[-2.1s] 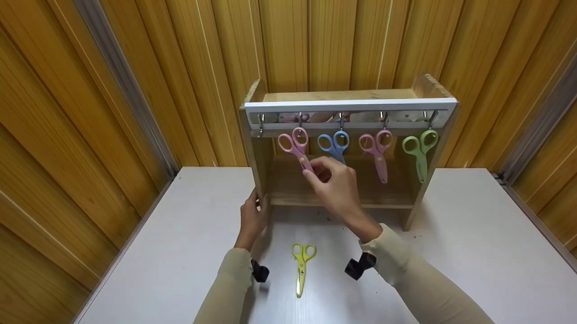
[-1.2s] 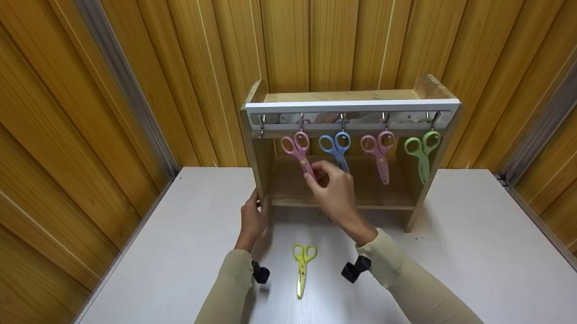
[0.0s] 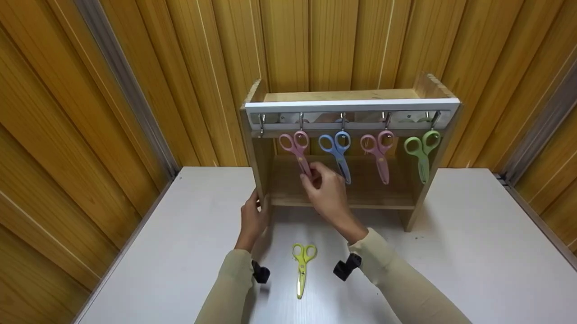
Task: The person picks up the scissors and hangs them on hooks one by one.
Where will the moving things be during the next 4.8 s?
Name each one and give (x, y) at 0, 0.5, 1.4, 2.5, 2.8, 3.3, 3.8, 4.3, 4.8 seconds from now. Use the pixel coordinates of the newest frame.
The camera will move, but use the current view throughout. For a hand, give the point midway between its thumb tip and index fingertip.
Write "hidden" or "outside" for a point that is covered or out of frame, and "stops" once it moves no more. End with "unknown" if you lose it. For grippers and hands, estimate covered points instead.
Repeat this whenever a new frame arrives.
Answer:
yellow scissors: (302, 266) (302, 266) (302, 266) (302, 266) (302, 266) (301, 267) (307, 267) (312, 259) (314, 257)
right hand: (307, 177) (307, 178) (308, 192) (297, 263) (298, 271) (302, 277) (310, 280) (330, 278) (334, 272)

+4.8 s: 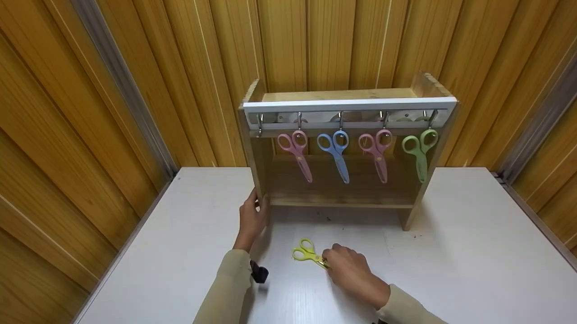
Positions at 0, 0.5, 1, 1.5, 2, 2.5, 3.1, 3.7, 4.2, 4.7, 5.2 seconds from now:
yellow scissors: (313, 257) (313, 256) (312, 257) (308, 241) (292, 199) (270, 168) (265, 157) stops
right hand: (333, 271) (335, 270) (334, 271) (329, 255) (313, 215) (289, 188) (282, 178) (280, 178) stops

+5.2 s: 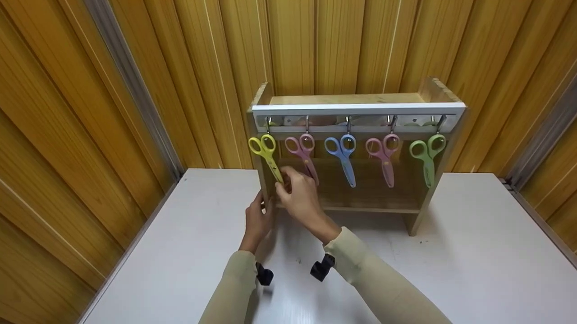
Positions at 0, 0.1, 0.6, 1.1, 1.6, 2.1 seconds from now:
right hand: (282, 180) (282, 180) (282, 182) (286, 186) (302, 208) (331, 233)

